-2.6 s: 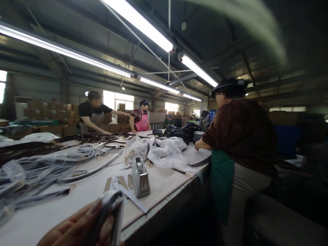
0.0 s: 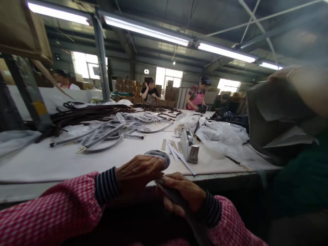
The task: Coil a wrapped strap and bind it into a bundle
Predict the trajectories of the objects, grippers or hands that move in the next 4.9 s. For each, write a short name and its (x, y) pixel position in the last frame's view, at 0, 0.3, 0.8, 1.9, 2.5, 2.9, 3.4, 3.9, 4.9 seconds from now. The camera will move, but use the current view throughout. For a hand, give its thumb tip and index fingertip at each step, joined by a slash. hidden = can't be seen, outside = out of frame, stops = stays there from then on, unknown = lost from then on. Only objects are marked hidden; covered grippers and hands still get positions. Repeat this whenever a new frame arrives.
plastic-wrapped coiled strap: (158, 161) (153, 173) (150, 170) (144, 163) (150, 171) (146, 163) (153, 159) (135, 159) (140, 149)
left hand: (161, 174)/(159, 173) (158, 182)/(147, 183) unknown
right hand: (164, 175)/(160, 195) (172, 171)/(175, 179) (168, 158)/(165, 156) (174, 163)/(171, 174) (158, 168)/(162, 182) (168, 164)/(168, 172) (164, 154)/(162, 158) (168, 164)/(167, 164) (152, 168)/(147, 173)

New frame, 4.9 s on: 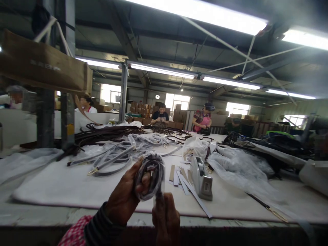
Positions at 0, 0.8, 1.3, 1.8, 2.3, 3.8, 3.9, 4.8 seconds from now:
plastic-wrapped coiled strap: (150, 177) (154, 194) (150, 205) (146, 200) (149, 196) (147, 179) (148, 178) hidden
paper binding strip: hidden hidden hidden hidden hidden (190, 182) (190, 178) (158, 183)
left hand: (148, 159)/(146, 174) (148, 179)/(151, 197) unknown
right hand: (161, 201)/(155, 208) (150, 205)/(154, 222) (154, 203)/(156, 215) (160, 204)/(158, 204) (158, 195)/(164, 195) (196, 194)/(192, 193) (197, 187)/(194, 188) (161, 185)/(163, 186)

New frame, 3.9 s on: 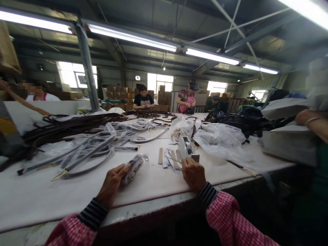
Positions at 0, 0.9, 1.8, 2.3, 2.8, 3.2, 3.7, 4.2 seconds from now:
plastic-wrapped coiled strap: (133, 169) hidden (129, 162) (128, 163) (127, 164) (125, 165) (128, 166) (128, 167)
paper binding strip: (179, 159) (145, 171) (138, 167) (136, 166) (134, 164) (127, 168) (128, 170) (128, 173)
right hand: (185, 166)/(182, 167) (148, 172)/(151, 173) (137, 170)/(140, 176) unknown

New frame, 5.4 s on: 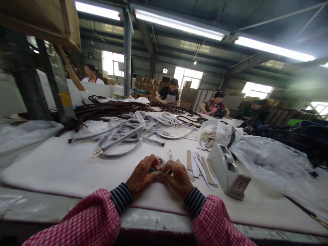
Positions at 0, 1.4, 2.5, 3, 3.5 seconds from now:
left hand: (157, 174)/(157, 168) (155, 171)/(156, 172) (157, 173)/(155, 173) (155, 175)/(155, 171) (159, 175)/(155, 180)
right hand: (161, 176)/(162, 176) (158, 173)/(160, 169) unknown

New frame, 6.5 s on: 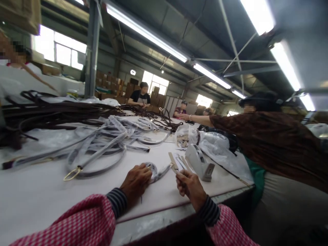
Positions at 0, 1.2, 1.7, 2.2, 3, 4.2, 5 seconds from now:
right hand: (176, 173)/(180, 179) (152, 179)/(155, 178) (147, 176)/(155, 186) (150, 179)/(158, 190) (151, 186)/(161, 189) (150, 184)/(149, 177) (147, 188)/(150, 180)

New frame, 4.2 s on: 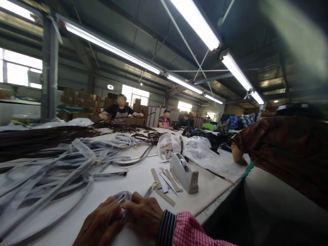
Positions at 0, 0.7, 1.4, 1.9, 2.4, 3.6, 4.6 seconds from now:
left hand: (125, 216)/(119, 223) (124, 216)/(117, 225) (125, 216)/(126, 211) stops
right hand: (124, 222)/(122, 211) (120, 228)/(124, 215) (130, 202)/(129, 206) (127, 210)/(127, 212) stops

